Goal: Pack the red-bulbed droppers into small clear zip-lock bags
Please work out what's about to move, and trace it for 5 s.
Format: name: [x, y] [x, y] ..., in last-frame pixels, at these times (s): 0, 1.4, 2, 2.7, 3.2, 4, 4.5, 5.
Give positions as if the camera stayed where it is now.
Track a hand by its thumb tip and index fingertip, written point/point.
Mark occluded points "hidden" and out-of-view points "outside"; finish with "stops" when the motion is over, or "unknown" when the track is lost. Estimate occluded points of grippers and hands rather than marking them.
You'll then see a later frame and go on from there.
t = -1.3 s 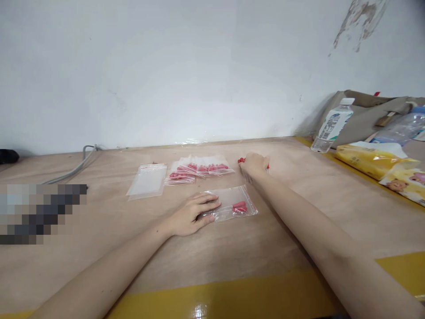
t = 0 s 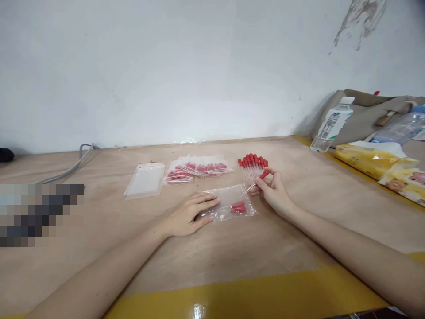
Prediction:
red-bulbed dropper: [256, 183] [227, 204] [227, 204] [227, 204] hidden hidden hidden hidden
red-bulbed dropper: hidden [257, 159] [267, 159] [255, 183] [242, 193] [227, 200] stops
right hand: [255, 177]/[264, 172] [251, 155]/[252, 154] [266, 144]/[269, 147] [260, 169]/[264, 174] [246, 196]/[247, 193] [235, 195]/[239, 197] [246, 165]/[247, 167] [238, 167]/[241, 168]

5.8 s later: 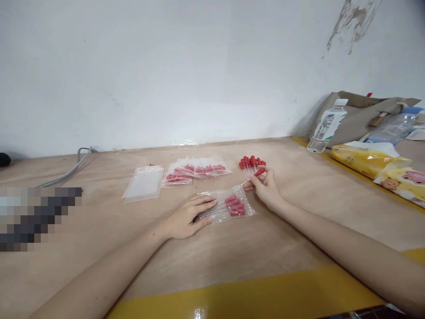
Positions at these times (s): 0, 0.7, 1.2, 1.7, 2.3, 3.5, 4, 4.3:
clear zip-lock bag: [225, 205] [225, 204] [225, 203] [224, 204] [243, 191] [218, 166] stops
clear zip-lock bag: hidden hidden [145, 181] [145, 181] [145, 181] hidden [222, 210] [223, 210]
red-bulbed dropper: [252, 177] [240, 192] [227, 199] [223, 198] [238, 185] hidden hidden hidden
red-bulbed dropper: hidden hidden hidden hidden hidden hidden [250, 164] [260, 179]
right hand: [249, 175]/[258, 167] [246, 193]/[247, 190] [239, 192]/[234, 188] [239, 191]/[237, 194] [251, 176]/[247, 179] [238, 171]/[240, 174] [250, 162]/[251, 166] [254, 177]/[264, 162]

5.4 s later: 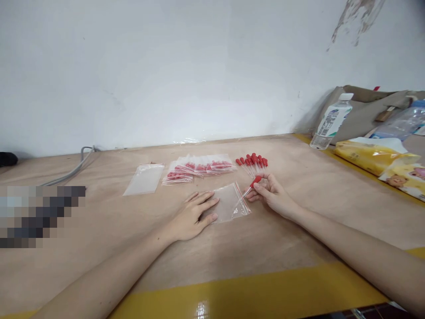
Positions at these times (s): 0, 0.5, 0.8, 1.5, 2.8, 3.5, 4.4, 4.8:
clear zip-lock bag: [223, 204] [222, 204] [222, 203] [219, 203] [225, 198] [230, 200] [229, 198] [223, 193]
red-bulbed dropper: [248, 190] [240, 202] [237, 205] [226, 207] [230, 207] [227, 204] stops
red-bulbed dropper: hidden hidden hidden hidden hidden [257, 162] [256, 178] [240, 188]
left hand: [216, 216]/[220, 199] [216, 215]/[222, 201] [217, 215]/[221, 200] [218, 218]/[222, 198] [217, 216]/[222, 202] [215, 211]/[223, 204] [215, 213]/[218, 198] [212, 210]/[215, 191]
right hand: [254, 185]/[257, 180] [248, 206]/[253, 197] [246, 204]/[250, 203] [236, 210]/[235, 202] [248, 206]/[245, 204] [254, 160]/[259, 156] [260, 171]/[265, 166] [247, 189]/[251, 185]

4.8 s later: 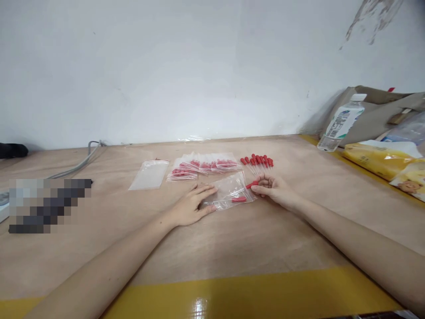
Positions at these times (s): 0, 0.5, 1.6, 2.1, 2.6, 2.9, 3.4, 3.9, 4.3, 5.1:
red-bulbed dropper: [244, 187] [241, 189] [230, 196] [230, 198] [230, 198] [230, 198] [230, 198] hidden hidden hidden
red-bulbed dropper: hidden hidden hidden hidden [258, 157] [263, 169] [268, 175] [242, 189] [231, 192] [229, 195]
right hand: [251, 188]/[256, 184] [249, 189]/[252, 187] [245, 190]/[248, 191] [255, 162]/[258, 159] [249, 158]/[252, 151] [263, 165]/[270, 151] [266, 172]/[277, 165] [251, 192]/[250, 188] [243, 189]/[243, 190] [255, 157]/[257, 156]

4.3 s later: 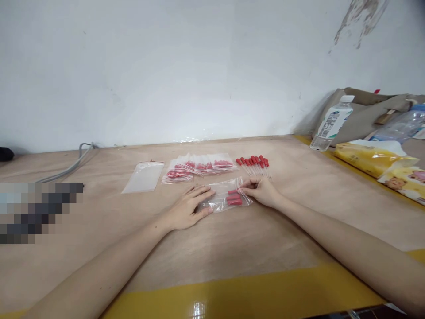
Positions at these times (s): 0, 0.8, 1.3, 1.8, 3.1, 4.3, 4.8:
red-bulbed dropper: hidden hidden [273, 168] [256, 177] [226, 193] [226, 193] hidden
red-bulbed dropper: hidden hidden hidden hidden hidden [259, 173] [246, 181]
right hand: [239, 190]/[239, 191] [251, 157]/[252, 157] [274, 149]/[277, 149] [259, 169]/[265, 171] [250, 178]/[248, 176] [267, 163]/[269, 164] [255, 174]/[258, 175]

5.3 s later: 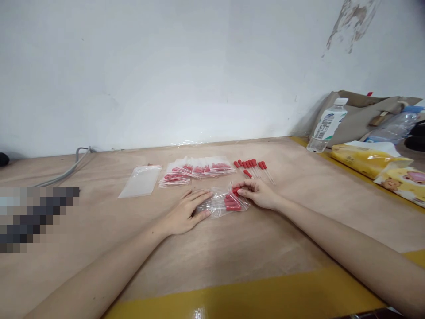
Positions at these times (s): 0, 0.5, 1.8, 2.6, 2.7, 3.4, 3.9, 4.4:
clear zip-lock bag: [223, 200] [224, 200] [236, 152] [222, 164] stops
clear zip-lock bag: [141, 181] [141, 181] [144, 177] [140, 163] [161, 165] [219, 209] [220, 206] [219, 205]
red-bulbed dropper: [252, 179] [252, 179] hidden [251, 176] [251, 176] [255, 179] [245, 190] [236, 204]
left hand: [210, 212]/[216, 194] [210, 211]/[215, 194] [146, 178]/[139, 172] [133, 170]/[135, 164] [151, 171]/[155, 161] [210, 217]/[216, 203] [214, 221]/[217, 200] [214, 217]/[217, 194]
right hand: [236, 193]/[233, 188] [234, 191]/[234, 190] [236, 151]/[236, 152] [250, 171]/[254, 175] [248, 173]/[253, 176] [253, 169]/[260, 163] [251, 183]/[251, 181] [245, 207]/[243, 202]

